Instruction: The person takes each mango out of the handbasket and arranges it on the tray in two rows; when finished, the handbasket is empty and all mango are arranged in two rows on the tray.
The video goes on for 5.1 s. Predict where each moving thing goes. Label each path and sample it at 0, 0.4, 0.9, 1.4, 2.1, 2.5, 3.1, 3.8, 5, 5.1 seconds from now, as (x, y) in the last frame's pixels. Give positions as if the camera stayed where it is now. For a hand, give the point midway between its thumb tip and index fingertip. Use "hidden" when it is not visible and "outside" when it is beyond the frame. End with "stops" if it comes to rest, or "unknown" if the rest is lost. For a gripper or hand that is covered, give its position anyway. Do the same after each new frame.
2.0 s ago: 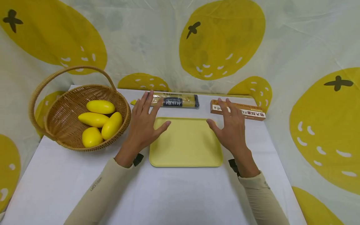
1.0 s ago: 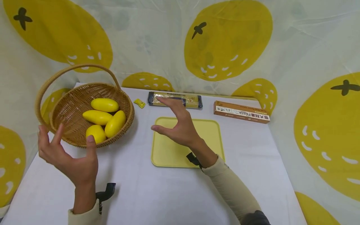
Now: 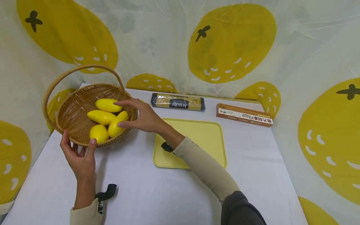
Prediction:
yellow mango: (118, 124) (118, 124) (118, 128) (118, 128) (118, 129) (116, 125) (115, 117) (143, 108) (171, 124) (171, 123)
left hand: (83, 135) (86, 136) (90, 138) stops
right hand: (119, 115) (113, 119) (116, 125) (117, 127) (117, 128) (114, 123) (116, 112) (145, 103) (171, 118) (171, 118)

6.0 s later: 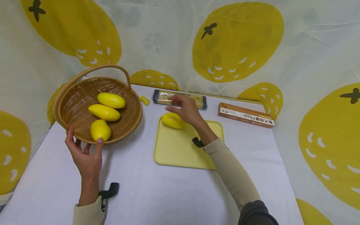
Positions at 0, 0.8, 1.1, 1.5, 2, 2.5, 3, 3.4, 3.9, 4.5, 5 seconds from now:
yellow mango: (111, 100) (111, 100) (111, 100) (110, 99) (109, 99) (108, 101) (105, 100) (110, 101) (130, 103) (161, 108) (184, 116)
right hand: (170, 104) (124, 98) (112, 97) (106, 96) (106, 99) (107, 99) (105, 99) (111, 101) (132, 104) (165, 111) (189, 117)

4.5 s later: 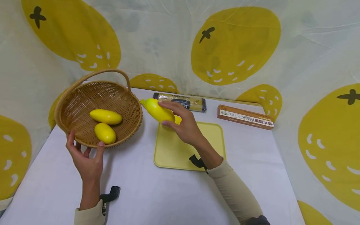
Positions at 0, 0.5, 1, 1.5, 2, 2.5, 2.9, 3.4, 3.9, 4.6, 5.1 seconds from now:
yellow mango: (159, 111) (183, 119) (202, 125) (205, 128) stops
right hand: (164, 114) (187, 120) (207, 125) (210, 128) (209, 128) (208, 126) (199, 123) (171, 122) (138, 120) (102, 125) (98, 128)

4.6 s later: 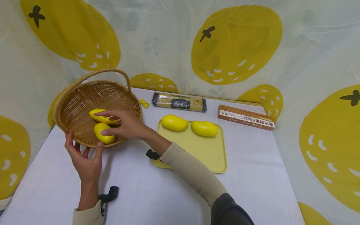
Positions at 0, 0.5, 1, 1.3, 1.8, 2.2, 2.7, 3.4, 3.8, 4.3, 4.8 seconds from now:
yellow mango: (104, 133) (104, 133) (106, 132) (103, 132) (105, 129) (111, 125) (130, 126) (159, 130) (167, 133) (170, 137) (171, 138)
right hand: (101, 125) (97, 128) (98, 130) (95, 131) (99, 125) (109, 121) (131, 124) (162, 129) (169, 132) (170, 138) (171, 140)

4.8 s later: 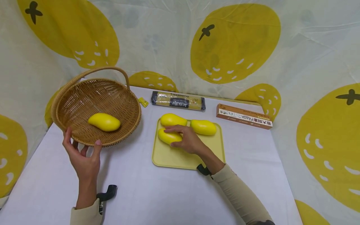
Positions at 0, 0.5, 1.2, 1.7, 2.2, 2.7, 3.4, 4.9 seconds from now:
yellow mango: (105, 122) (105, 122) (105, 122) (105, 122) (105, 122) (101, 119) (101, 120) (110, 116)
right hand: (170, 139) (169, 139) (155, 128) (127, 118) (102, 116) (95, 115) (101, 121) (111, 114)

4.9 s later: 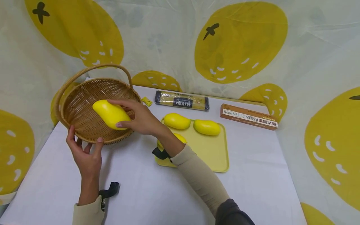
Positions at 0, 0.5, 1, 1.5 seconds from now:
yellow mango: (112, 114) (134, 113) (163, 115) (187, 123)
right hand: (115, 113) (139, 112) (168, 114) (193, 122)

